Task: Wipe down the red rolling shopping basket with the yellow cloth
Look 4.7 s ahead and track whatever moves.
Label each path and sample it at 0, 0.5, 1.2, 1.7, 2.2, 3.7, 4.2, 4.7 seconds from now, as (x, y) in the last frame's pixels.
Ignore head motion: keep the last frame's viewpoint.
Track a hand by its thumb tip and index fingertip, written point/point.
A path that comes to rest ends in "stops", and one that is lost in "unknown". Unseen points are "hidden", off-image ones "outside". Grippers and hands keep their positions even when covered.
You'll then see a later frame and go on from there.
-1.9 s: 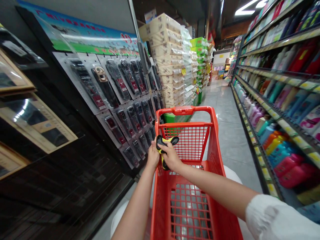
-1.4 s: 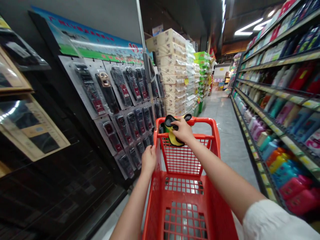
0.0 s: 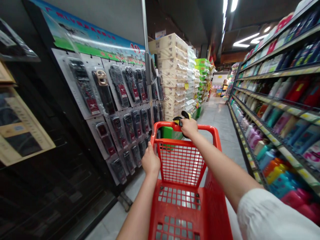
yellow cloth with black trim: (182, 119) (154, 126) (206, 121) (197, 120) (212, 134) (204, 147) (203, 154) (196, 153)
right hand: (182, 125)/(181, 124) (158, 132)/(153, 129) (206, 127)/(201, 124) (200, 126)/(193, 121) (214, 142)/(211, 143) (195, 155)/(201, 141) (192, 157)/(204, 148) (187, 159)/(188, 148)

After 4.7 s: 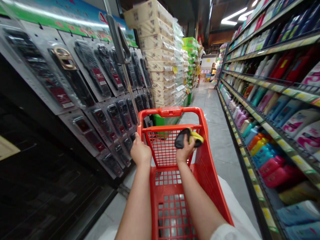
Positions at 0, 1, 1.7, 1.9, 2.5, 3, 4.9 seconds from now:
yellow cloth with black trim: (189, 138) (192, 137) (159, 150) (153, 135) (181, 137) (180, 164) (171, 172)
right hand: (180, 145)/(180, 134) (185, 143)/(187, 133) (161, 156)/(155, 153) (153, 146)/(148, 140) (178, 143)/(174, 137) (180, 171)/(178, 167) (168, 182)/(163, 175)

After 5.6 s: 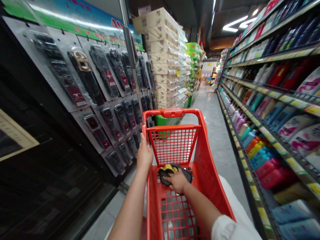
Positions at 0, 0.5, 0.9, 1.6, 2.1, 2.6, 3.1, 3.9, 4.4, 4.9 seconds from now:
yellow cloth with black trim: (173, 173) (168, 181) (163, 190) (180, 170) (165, 181) (156, 180) (168, 202) (168, 217) outside (174, 218)
red rolling shopping basket: (179, 172) (178, 172) (176, 174) (176, 175) (171, 178) (173, 176) (174, 181) (174, 180) (176, 180) (177, 181)
left hand: (148, 146)/(141, 133) (147, 145)/(140, 133) (146, 146)/(140, 133) (146, 147)/(139, 134) (140, 148)/(131, 136) (140, 148)/(132, 135) (142, 148)/(135, 134) (143, 148)/(135, 134) (144, 148)/(136, 134) (146, 147)/(139, 133)

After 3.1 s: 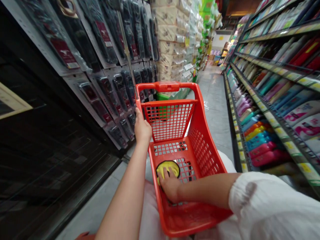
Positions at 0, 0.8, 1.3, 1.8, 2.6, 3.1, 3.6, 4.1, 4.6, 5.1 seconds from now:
yellow cloth with black trim: (167, 171) (168, 182) (174, 206) (173, 183) (173, 159) (156, 153) (160, 184) (158, 173) (181, 227) (167, 209)
left hand: (145, 122)/(137, 107) (145, 123)/(137, 107) (147, 122)/(138, 107) (149, 121)/(141, 106) (148, 121)/(139, 106) (145, 116)/(138, 107) (141, 118)/(136, 108) (143, 116)/(136, 107) (147, 135)/(139, 119) (148, 133)/(140, 119)
right hand: (166, 194)/(155, 177) (175, 201)/(162, 192) (177, 216)/(172, 213) unknown

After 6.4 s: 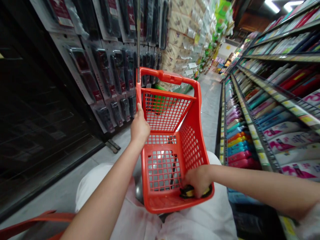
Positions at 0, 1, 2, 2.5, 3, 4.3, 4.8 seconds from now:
yellow cloth with black trim: (192, 191) (194, 108) (163, 73) (190, 90) (190, 120) hidden (178, 205)
red rolling shopping basket: (170, 142) (167, 141) (159, 133) (162, 138) (163, 146) (172, 155) (170, 155)
left hand: (144, 122)/(139, 103) (140, 119)/(135, 103) (132, 115)/(128, 102) (134, 115)/(130, 101) (140, 117)/(136, 105) (145, 118)/(146, 102) (145, 118)/(146, 102)
right hand: (198, 200)/(187, 197) (194, 115)/(189, 113) (157, 74)/(156, 69) (194, 93)/(190, 91) (188, 132)/(185, 122) unknown

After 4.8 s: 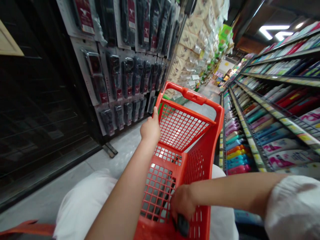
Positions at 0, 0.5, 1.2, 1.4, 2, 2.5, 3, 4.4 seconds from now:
yellow cloth with black trim: (181, 222) (184, 186) (187, 151) (163, 144) (151, 153) (158, 149) (166, 148) (151, 162)
red rolling shopping basket: (176, 164) (172, 158) (173, 159) (172, 157) stops
left hand: (153, 124)/(155, 108) (149, 121)/(150, 105) (151, 122)/(151, 105) (150, 123)/(150, 105) (148, 122)/(148, 104) (149, 123)/(148, 104) (148, 123)/(148, 105) (146, 120)/(145, 104)

